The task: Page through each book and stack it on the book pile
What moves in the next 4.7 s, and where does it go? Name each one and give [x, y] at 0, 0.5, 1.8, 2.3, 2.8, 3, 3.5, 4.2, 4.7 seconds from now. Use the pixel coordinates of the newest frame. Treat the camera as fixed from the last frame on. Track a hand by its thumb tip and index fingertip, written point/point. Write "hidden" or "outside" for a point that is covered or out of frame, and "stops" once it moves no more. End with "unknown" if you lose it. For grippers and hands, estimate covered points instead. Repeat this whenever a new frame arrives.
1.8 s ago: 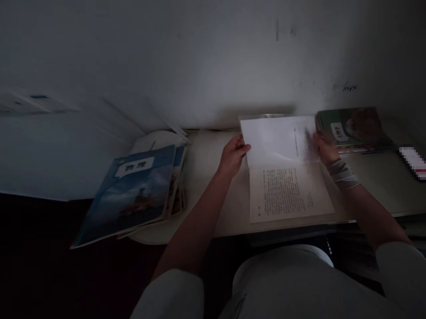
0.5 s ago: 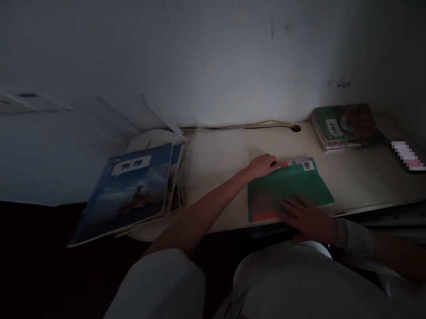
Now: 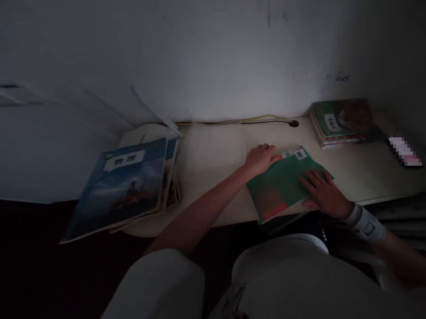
green illustrated textbook with clear plastic cover: [289, 184] [286, 187] [305, 136] [287, 147] [301, 173] [301, 173] [299, 174] [298, 174] [302, 173]
left hand: [281, 158]/[276, 152] [295, 171]/[289, 154] [265, 168]/[258, 165] [266, 165]/[265, 163] [266, 180]/[265, 170] [270, 173]/[267, 161] [274, 170]/[272, 163] [226, 177]/[213, 158] [293, 183]/[282, 166]
right hand: [302, 201]/[299, 178] [301, 197]/[299, 176] [323, 154]/[315, 149] [307, 159]/[306, 164] [316, 169]/[319, 172] [317, 168]/[322, 174] [307, 172]/[311, 158] [314, 166]/[321, 162] [321, 172]/[321, 169]

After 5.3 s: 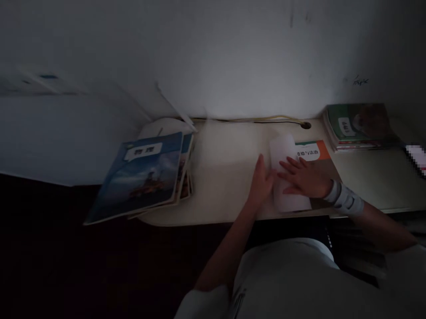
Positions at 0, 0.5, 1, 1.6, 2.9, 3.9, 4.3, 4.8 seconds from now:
green illustrated textbook with clear plastic cover: [306, 175] [297, 179] [296, 179] [301, 180] [300, 179] [299, 176] stops
left hand: [274, 168]/[263, 155] [267, 186]/[263, 174] [263, 187]/[261, 176] [262, 187]/[251, 175] [272, 196]/[265, 177] [267, 194]/[264, 178] [262, 191]/[262, 178] [260, 189]/[257, 176]
right hand: [283, 191]/[277, 173] [265, 171]/[263, 158] [258, 172]/[255, 160] [269, 177]/[264, 162] [262, 173]/[259, 157] [280, 200]/[270, 195] [281, 201]/[275, 195] [280, 205]/[274, 199]

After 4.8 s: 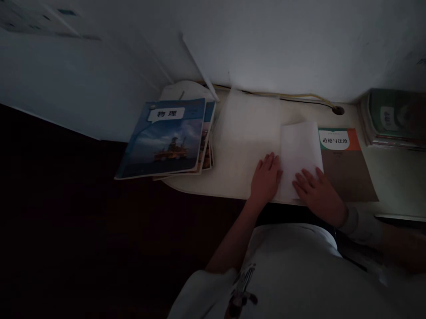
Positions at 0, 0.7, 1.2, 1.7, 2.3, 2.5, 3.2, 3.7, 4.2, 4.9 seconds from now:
green illustrated textbook with clear plastic cover: [324, 164] [326, 164] [322, 166] [321, 165] [320, 166] [321, 164] [317, 165] [326, 169] [320, 169] [316, 168]
left hand: [280, 171]/[278, 158] [276, 169]/[281, 165] [280, 171]/[281, 162] [282, 168]/[276, 156] [287, 171]/[280, 156] [318, 191]/[313, 171] [310, 197]/[320, 185] [319, 199]/[329, 188] [313, 201]/[320, 185] [304, 199]/[311, 185]
right hand: [302, 191]/[295, 184] [299, 192]/[292, 183] [292, 184]/[288, 168] [291, 136]/[292, 126] [289, 132]/[293, 127] [295, 127]/[295, 125] [297, 126]/[298, 127] [311, 128]/[313, 129] [301, 129]/[302, 131] [297, 128]/[298, 130]

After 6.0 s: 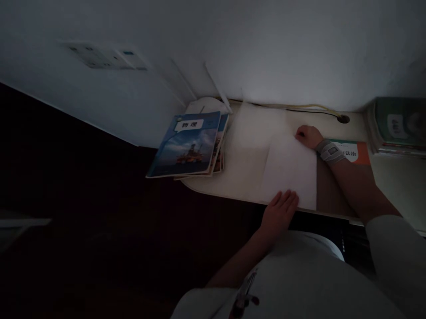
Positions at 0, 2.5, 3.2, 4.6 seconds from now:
green illustrated textbook with clear plastic cover: [317, 176] [340, 176] [316, 177] [321, 173]
left hand: [291, 210]/[298, 200] [358, 148]/[353, 136] [287, 158]/[280, 163] [291, 137]/[288, 129]

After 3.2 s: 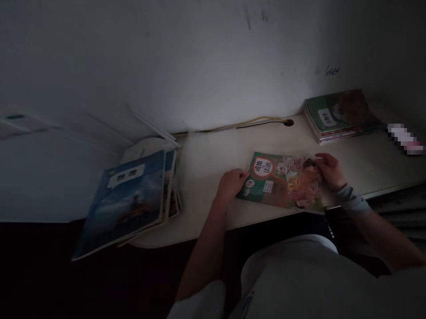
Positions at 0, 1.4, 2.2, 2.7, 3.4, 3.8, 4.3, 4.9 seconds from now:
left hand: [248, 173]/[244, 181] [247, 153]/[242, 146] [302, 150]/[301, 150] [306, 147]/[302, 148] unknown
right hand: [315, 160]/[314, 155] [313, 153]/[316, 160] [313, 160]/[314, 167] [322, 173]/[320, 177] [324, 172]/[321, 163] [281, 190]/[280, 166] [307, 152]/[310, 143] [309, 145]/[309, 146]

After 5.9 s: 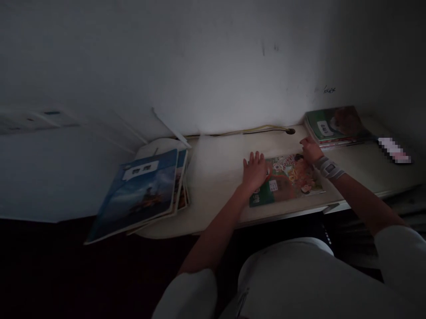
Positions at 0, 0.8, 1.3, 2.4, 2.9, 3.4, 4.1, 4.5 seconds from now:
left hand: [266, 166]/[264, 156] [264, 174]/[259, 167] [257, 164]/[253, 164] [250, 156]/[250, 155] [253, 154]/[251, 162] unknown
right hand: [303, 149]/[298, 146] [305, 172]/[304, 161] [295, 161]/[297, 156] [307, 146]/[305, 145] unknown

